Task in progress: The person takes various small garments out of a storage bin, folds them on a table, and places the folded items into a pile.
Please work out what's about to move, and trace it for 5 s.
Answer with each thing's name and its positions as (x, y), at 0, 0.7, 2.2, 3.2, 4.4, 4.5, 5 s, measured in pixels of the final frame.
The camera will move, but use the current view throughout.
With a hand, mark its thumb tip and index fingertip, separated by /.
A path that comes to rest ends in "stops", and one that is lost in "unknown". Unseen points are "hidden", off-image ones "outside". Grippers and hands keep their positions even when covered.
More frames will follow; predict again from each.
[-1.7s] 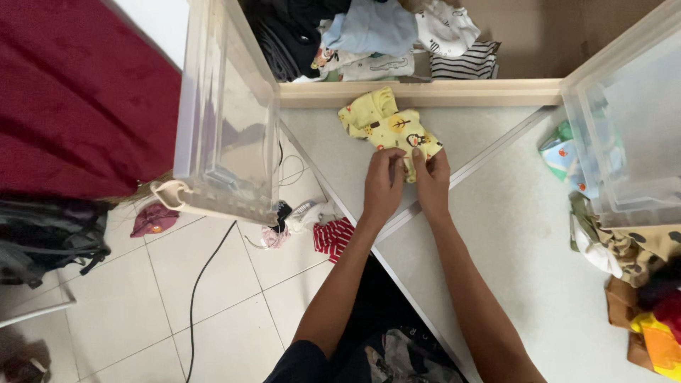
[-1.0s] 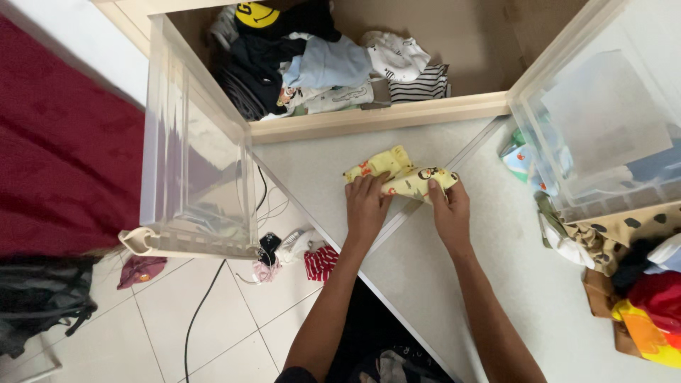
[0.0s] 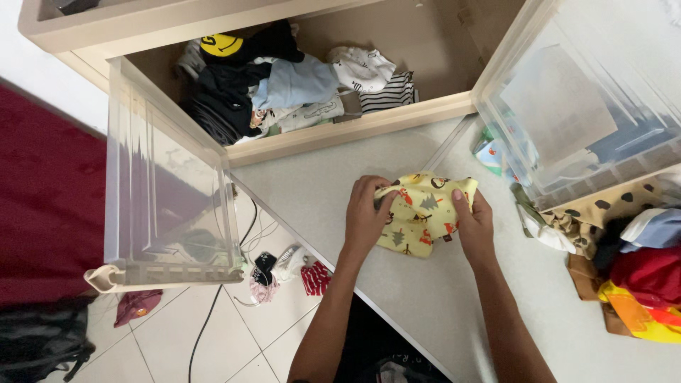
yellow printed baby garment: (424, 212) (411, 208) (400, 171) (391, 244) stops
light blue buttoned baby shorts: (297, 83) (297, 83) (297, 83) (305, 83) (368, 142) (371, 144) (380, 162)
left hand: (398, 192)/(389, 185) (380, 190)/(380, 186) (361, 175)/(363, 170) (297, 112)/(279, 97) (385, 207)/(383, 204) (386, 211)/(384, 208) (380, 220)/(380, 206)
right hand: (457, 193)/(446, 190) (465, 189)/(452, 189) (390, 199)/(389, 185) (389, 198)/(388, 185) (395, 205)/(414, 167) (397, 205)/(416, 166) (419, 197)/(425, 175)

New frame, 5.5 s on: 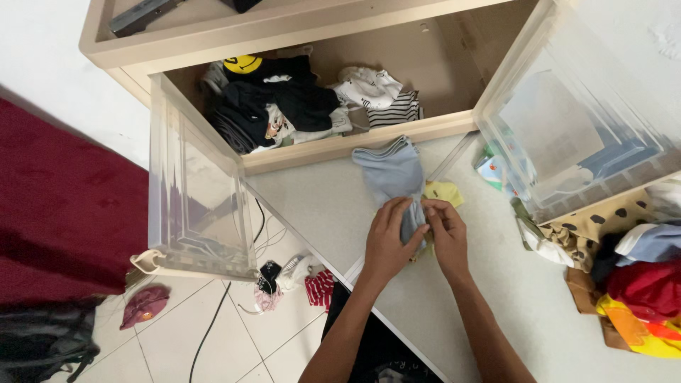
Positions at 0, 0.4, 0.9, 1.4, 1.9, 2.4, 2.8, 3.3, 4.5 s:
light blue buttoned baby shorts: (396, 185) (396, 189) (406, 199) (411, 202) (408, 199) (406, 201) (405, 201) (403, 201) (411, 199)
left hand: (423, 226)/(411, 201) (406, 215)/(402, 205) (378, 197)/(380, 195) (360, 190)/(357, 180) (409, 227)/(405, 198) (415, 244)/(404, 201) (411, 235)/(402, 198) (398, 233)/(391, 200) (335, 167)/(333, 157)
right hand: (431, 211)/(423, 206) (426, 212)/(427, 202) (444, 201)/(440, 194) (468, 199)/(474, 186) (413, 232)/(424, 200) (415, 231)/(430, 202) (415, 225)/(421, 199) (408, 233)/(405, 205) (370, 222)/(367, 204)

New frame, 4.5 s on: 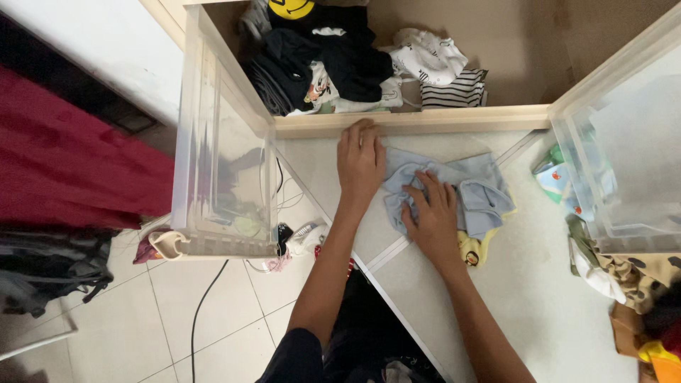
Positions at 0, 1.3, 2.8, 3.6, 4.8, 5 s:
black baby garment: (338, 55) (367, 99) (443, 196) (458, 191) (450, 191) (448, 192)
left hand: (379, 140)/(380, 128) (414, 166)/(410, 159) (408, 181)/(423, 162) (420, 196)/(429, 180) (444, 201)/(441, 171) (442, 201)/(439, 170)
right hand: (404, 206)/(406, 187) (413, 201)/(428, 172) (438, 226)/(460, 190) (475, 225)/(481, 189) (449, 206)/(453, 182) (449, 205)/(452, 182)

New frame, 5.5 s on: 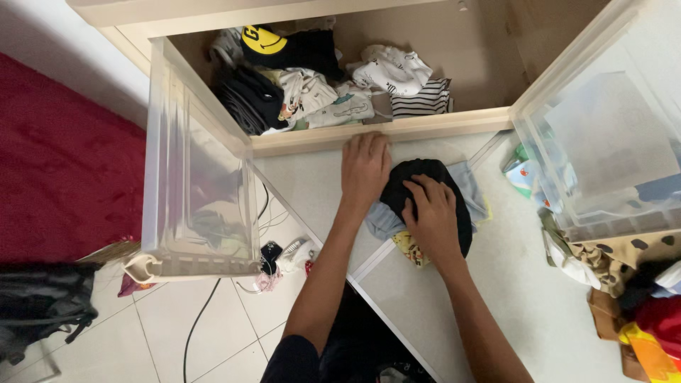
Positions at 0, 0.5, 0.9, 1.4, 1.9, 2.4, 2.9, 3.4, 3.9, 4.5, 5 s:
white crocodile-print baby garment: (343, 107) (352, 95) (359, 94) (395, 102) (408, 180) (453, 207) (458, 199) (444, 209) (432, 202) (441, 202) (430, 210)
left hand: (389, 151)/(388, 137) (354, 109)/(346, 100) (355, 106)/(352, 103) (375, 122)/(373, 124) (379, 171)/(385, 173) (418, 198)/(416, 190) (438, 214)/(437, 195) (400, 199)/(392, 176) (443, 234)/(435, 213) (409, 207)/(412, 200) (402, 197)/(413, 193)
right hand: (408, 200)/(408, 179) (406, 196)/(406, 177) (408, 197)/(408, 179) (409, 199)/(409, 181) (418, 200)/(436, 172) (458, 200)/(467, 188) (456, 212)/(455, 203) (478, 209)/(479, 200) (449, 218)/(451, 200) (488, 210)/(486, 203) (467, 213)/(478, 187)

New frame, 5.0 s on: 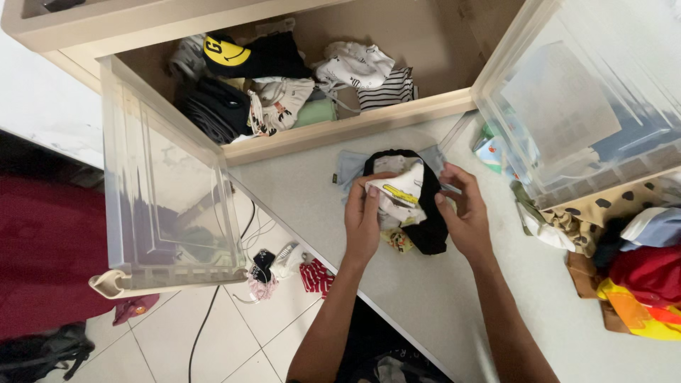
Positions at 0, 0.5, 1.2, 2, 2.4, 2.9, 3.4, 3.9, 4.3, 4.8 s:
light blue buttoned baby shorts: (350, 168) (350, 168) (350, 168) (350, 168) (350, 168) (350, 168) (350, 168) (350, 168) (350, 168) (658, 228)
black baby garment: (424, 213) (424, 213) (424, 213) (424, 213) (424, 213) (424, 213) (424, 213) (424, 213) (424, 213) (669, 296)
white crocodile-print baby garment: (397, 193) (390, 211) (408, 214) (402, 213) (414, 200) (395, 177) (391, 186) (391, 185) (411, 194) (475, 235)
left hand: (375, 187)/(385, 182) (346, 186)/(361, 184) (362, 185)/(363, 172) (418, 211)/(417, 197) (381, 198)/(379, 190) (326, 177)/(332, 173) (379, 200)/(375, 176) (383, 191)/(365, 159) (405, 201)/(389, 166) (461, 279)/(463, 193)
right hand: (440, 196)/(447, 169) (432, 206)/(435, 197) (437, 198)/(439, 184) (432, 207)/(424, 202) (478, 185)/(471, 181) (473, 186)/(478, 174) (421, 218)/(420, 189) (421, 193)/(432, 166) (432, 207)/(449, 181) (492, 249)/(534, 228)

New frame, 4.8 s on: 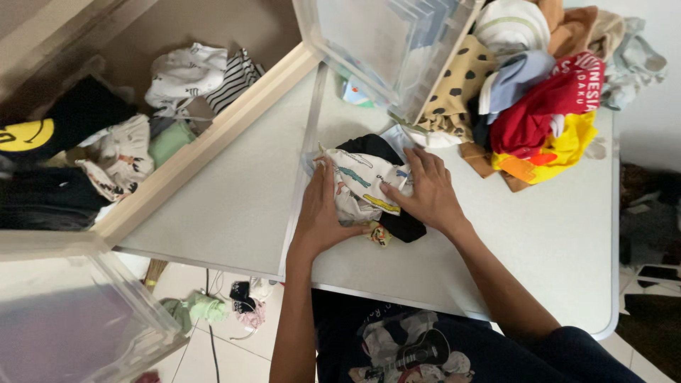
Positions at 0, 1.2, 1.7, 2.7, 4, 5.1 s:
yellow printed baby garment: (378, 233) hidden (510, 108) (520, 71) hidden hidden
light blue buttoned baby shorts: (396, 139) (496, 0) (474, 33) (482, 8) hidden hidden
black baby garment: (398, 216) (643, 108) (621, 92) (575, 62) hidden hidden
white crocodile-print baby garment: (362, 184) (570, 44) (541, 46) (542, 13) hidden hidden
left hand: (371, 230)/(325, 156) (545, 79)/(563, 5) (501, 133)/(506, 81) (496, 100)/(507, 61) (247, 215)/(254, 206) (129, 232)/(122, 227)
right hand: (384, 188)/(409, 148) (571, 70)/(637, 40) (503, 126)/(551, 79) (522, 90)/(576, 43) (274, 184)/(272, 192) (204, 215)/(207, 222)

